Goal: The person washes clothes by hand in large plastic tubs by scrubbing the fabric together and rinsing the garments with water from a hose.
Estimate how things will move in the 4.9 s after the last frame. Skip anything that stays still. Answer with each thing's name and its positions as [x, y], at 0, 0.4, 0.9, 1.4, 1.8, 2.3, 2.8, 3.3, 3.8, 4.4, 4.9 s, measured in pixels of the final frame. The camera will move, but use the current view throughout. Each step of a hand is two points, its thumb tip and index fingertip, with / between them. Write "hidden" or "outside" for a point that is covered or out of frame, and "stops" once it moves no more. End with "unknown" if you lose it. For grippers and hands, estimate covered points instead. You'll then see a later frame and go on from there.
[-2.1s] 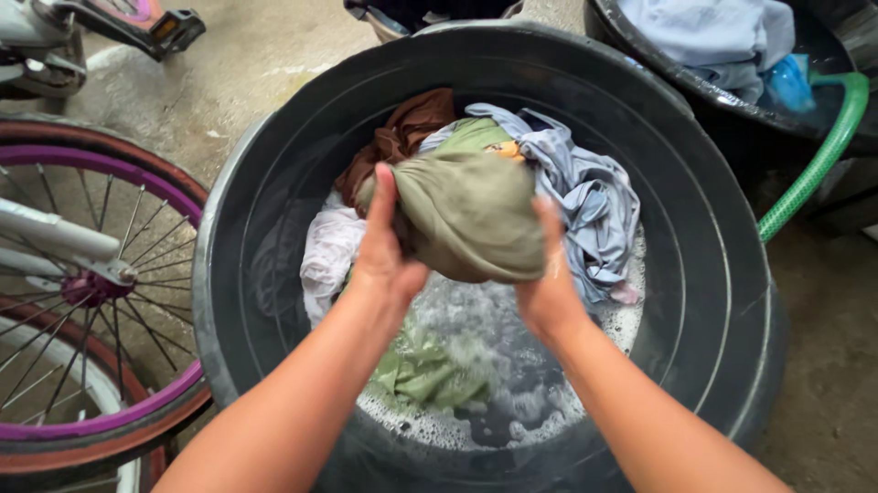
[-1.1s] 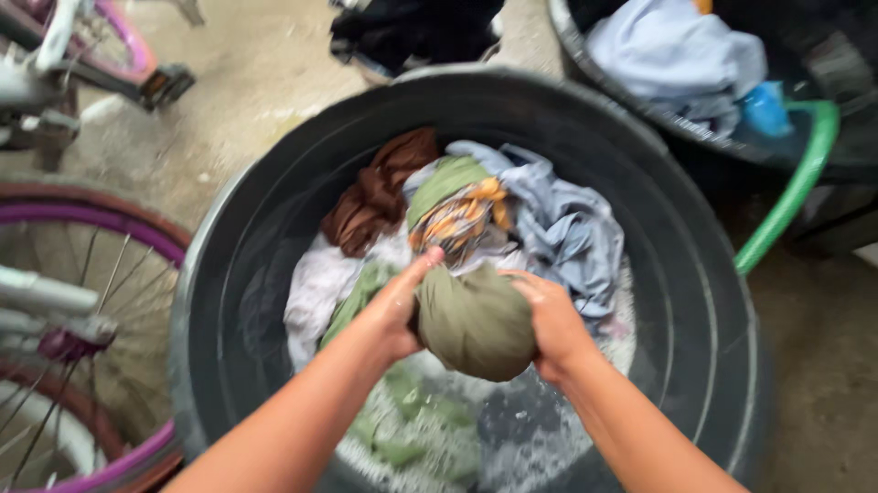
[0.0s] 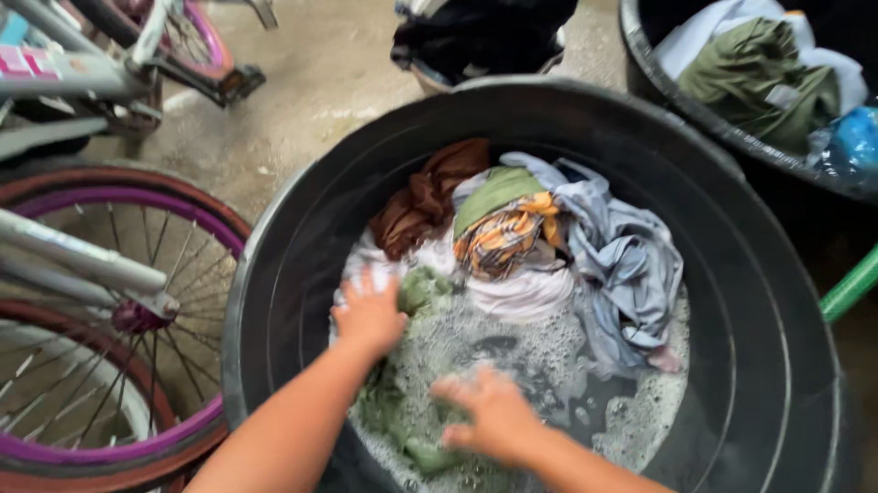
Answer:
small white garment: [359, 274] [447, 366] [412, 355] [391, 315] [400, 361] [488, 323] [452, 340] [437, 333] [541, 215] [516, 255] [498, 272]
light green garment: [409, 383] [484, 420] [515, 408] [482, 404] [492, 455] stops
left hand: [411, 319]/[402, 274] [451, 351]/[439, 333] [397, 322]/[374, 304] [428, 398]/[431, 361] [479, 356]/[472, 342] [388, 305]/[388, 299] [469, 392]/[454, 382] [399, 346]/[403, 325] [459, 323]/[461, 291] [439, 233]/[450, 212] [518, 291]/[488, 266]
right hand: [450, 444]/[443, 393] [548, 353]/[555, 333] [568, 342]/[585, 341] [536, 380]/[525, 344] [521, 373]/[521, 331] [575, 306]/[557, 303] [520, 383]/[527, 356] [498, 358]/[497, 321] [602, 223]/[628, 206] [548, 277]/[517, 249] [559, 298]/[488, 282]

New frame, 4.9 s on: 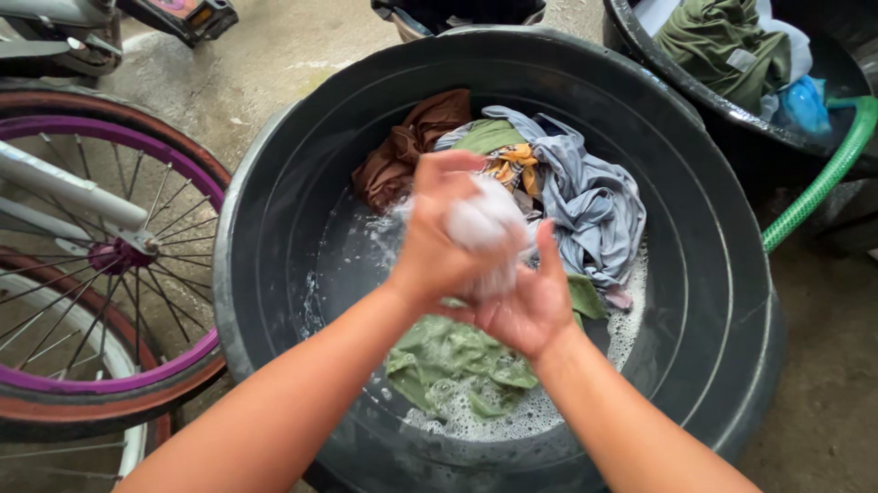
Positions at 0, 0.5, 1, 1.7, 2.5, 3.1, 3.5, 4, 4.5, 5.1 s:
small white garment: [484, 226] [495, 258] [700, 62] [796, 18] stops
light green garment: [460, 363] [460, 363] [460, 363] [477, 345] [458, 320] [575, 69] outside outside outside outside
left hand: [509, 227]/[481, 203] [502, 215]/[502, 216] [702, 35]/[635, 18] [480, 389]/[472, 367] [439, 266]/[447, 268] outside unknown
right hand: [546, 235]/[478, 224] [524, 231]/[514, 235] [807, 73]/[755, 69] [523, 377]/[508, 348] [478, 285]/[492, 272] outside unknown

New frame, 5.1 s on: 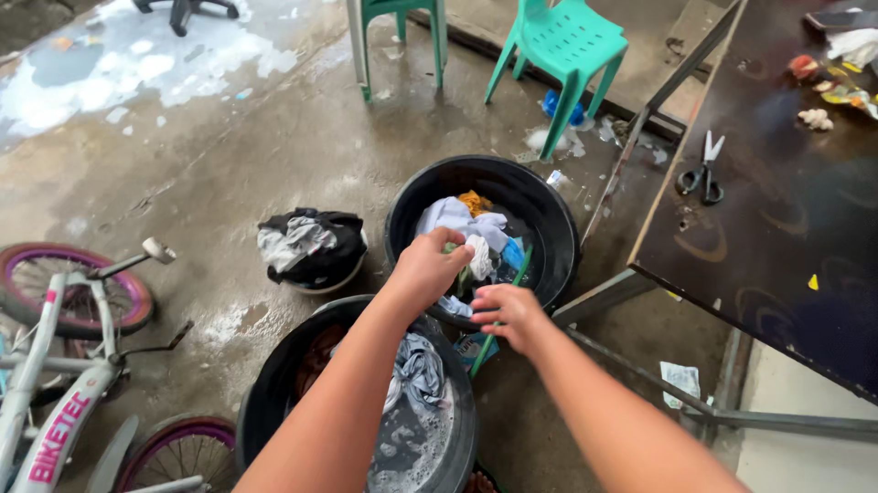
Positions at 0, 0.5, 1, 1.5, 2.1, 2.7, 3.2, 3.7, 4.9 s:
green garden hose: [484, 351] [484, 351] [484, 351] [510, 302] [509, 272] [473, 342] [489, 338] [495, 348] [441, 382]
left hand: [471, 251]/[458, 241] [457, 234]/[445, 229] [459, 221]/[449, 217] [460, 221]/[454, 220] [440, 260]/[436, 261] [392, 338]/[392, 337] [385, 377]/[385, 374] [394, 373]/[393, 371] [378, 398]/[376, 389]
right hand: [487, 294]/[479, 293] [515, 254]/[507, 258] [488, 291]/[487, 292] [515, 292]/[528, 291] [517, 291]/[520, 279] [496, 343]/[491, 334] [516, 336]/[513, 329] [522, 347]/[519, 343] [408, 411]/[403, 391]

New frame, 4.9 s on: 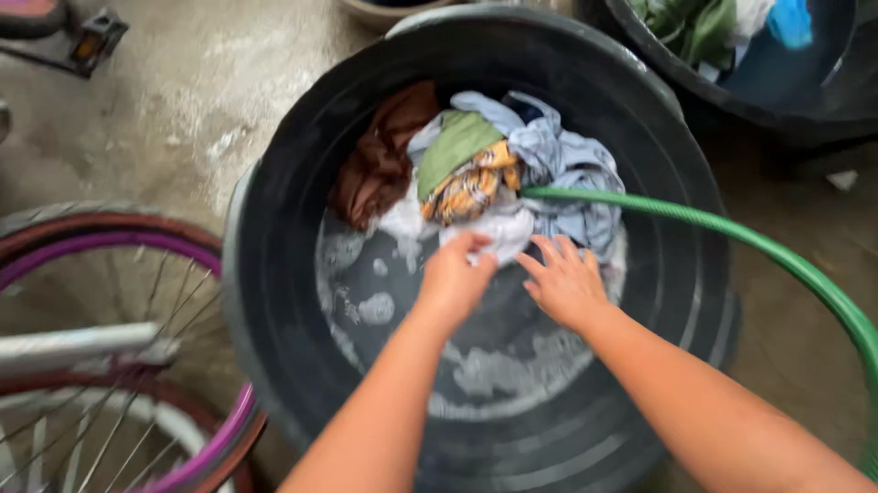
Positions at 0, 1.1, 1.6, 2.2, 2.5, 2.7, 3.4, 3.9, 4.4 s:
light blue shirt: [576, 185] [591, 235] [533, 299] [530, 295] [529, 302] [543, 315] [509, 290] [491, 278] [498, 282]
white garment with pale trim: [494, 230] [467, 307] [423, 353] stops
left hand: [493, 258]/[485, 241] [467, 315]/[461, 271] [498, 315]/[494, 290] [501, 351]/[508, 321] [487, 316]/[478, 279] [495, 334]/[487, 281] [461, 298]/[460, 256] [482, 322]/[473, 292] [493, 337]/[490, 306]
right hand: [531, 289]/[523, 255] [554, 314]/[530, 287] [540, 276]/[523, 259] [524, 325]/[521, 292] [528, 305]/[532, 272] [520, 293]/[521, 285] [526, 253]/[532, 224] [522, 282]/[524, 254] [532, 291]/[530, 272]

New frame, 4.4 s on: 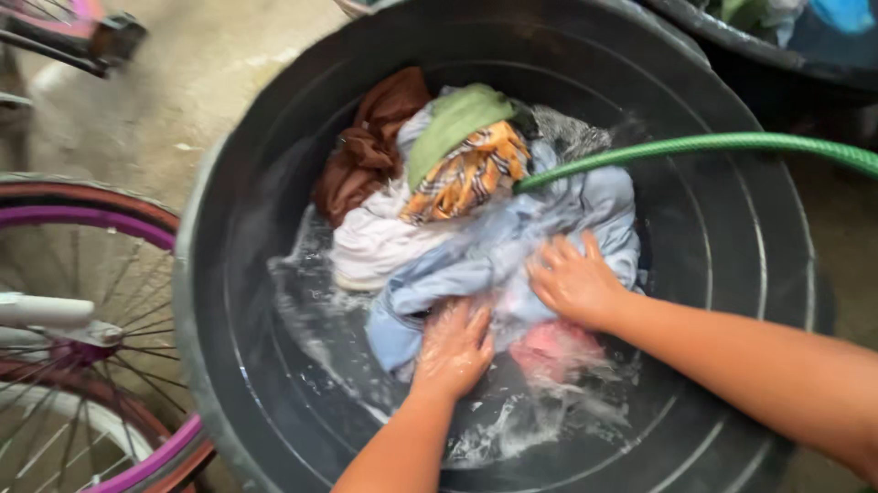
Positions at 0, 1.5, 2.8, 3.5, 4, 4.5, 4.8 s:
light blue shirt: [494, 260] [514, 251] [529, 219] [537, 221] [794, 49] stops
pink cloth: [556, 351] [556, 351] [556, 351] [556, 351] [556, 351] [541, 339] [516, 325]
left hand: [488, 335]/[485, 297] [468, 297]/[453, 268] [545, 236]/[527, 196] [491, 155]/[533, 155] outside [526, 344]/[510, 296] [477, 328]/[448, 307]
right hand: [535, 283]/[533, 262] [532, 320]/[510, 241] [594, 165]/[506, 174] [588, 170]/[569, 166] outside [533, 279]/[537, 252] [546, 296]/[528, 283]

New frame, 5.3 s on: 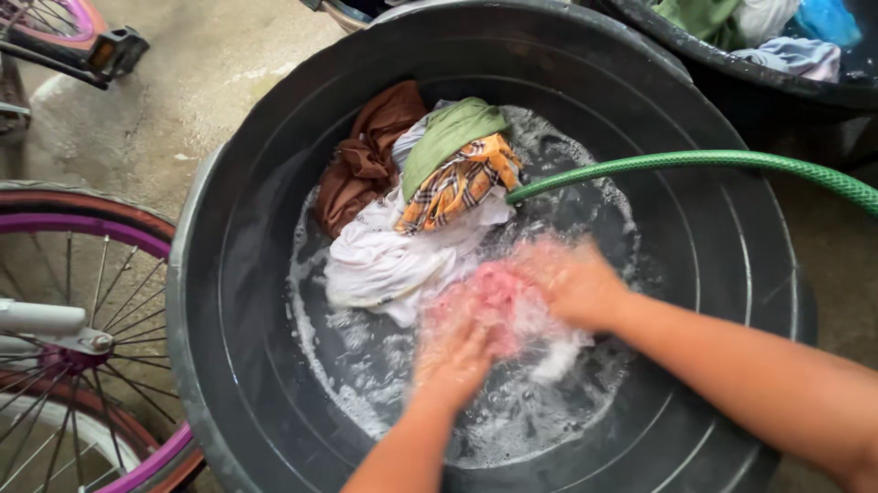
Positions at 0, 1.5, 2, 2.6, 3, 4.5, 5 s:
pink cloth: [491, 304] [525, 278] [514, 286] [467, 230] [507, 223] outside outside
white garment with pale trim: [398, 263] [398, 263] [398, 263] [398, 263] [398, 263] [384, 277] [513, 302]
left hand: [479, 340]/[477, 312] [485, 268]/[474, 274] [457, 321]/[447, 303] [403, 200]/[447, 189] [535, 227]/[522, 211] [452, 220]/[423, 198] [540, 370]/[537, 344]
right hand: [541, 303]/[526, 263] [532, 236]/[542, 226] [537, 314]/[528, 254] [500, 258]/[484, 213] [511, 306]/[477, 253] [547, 262]/[547, 253] [514, 297]/[492, 279]

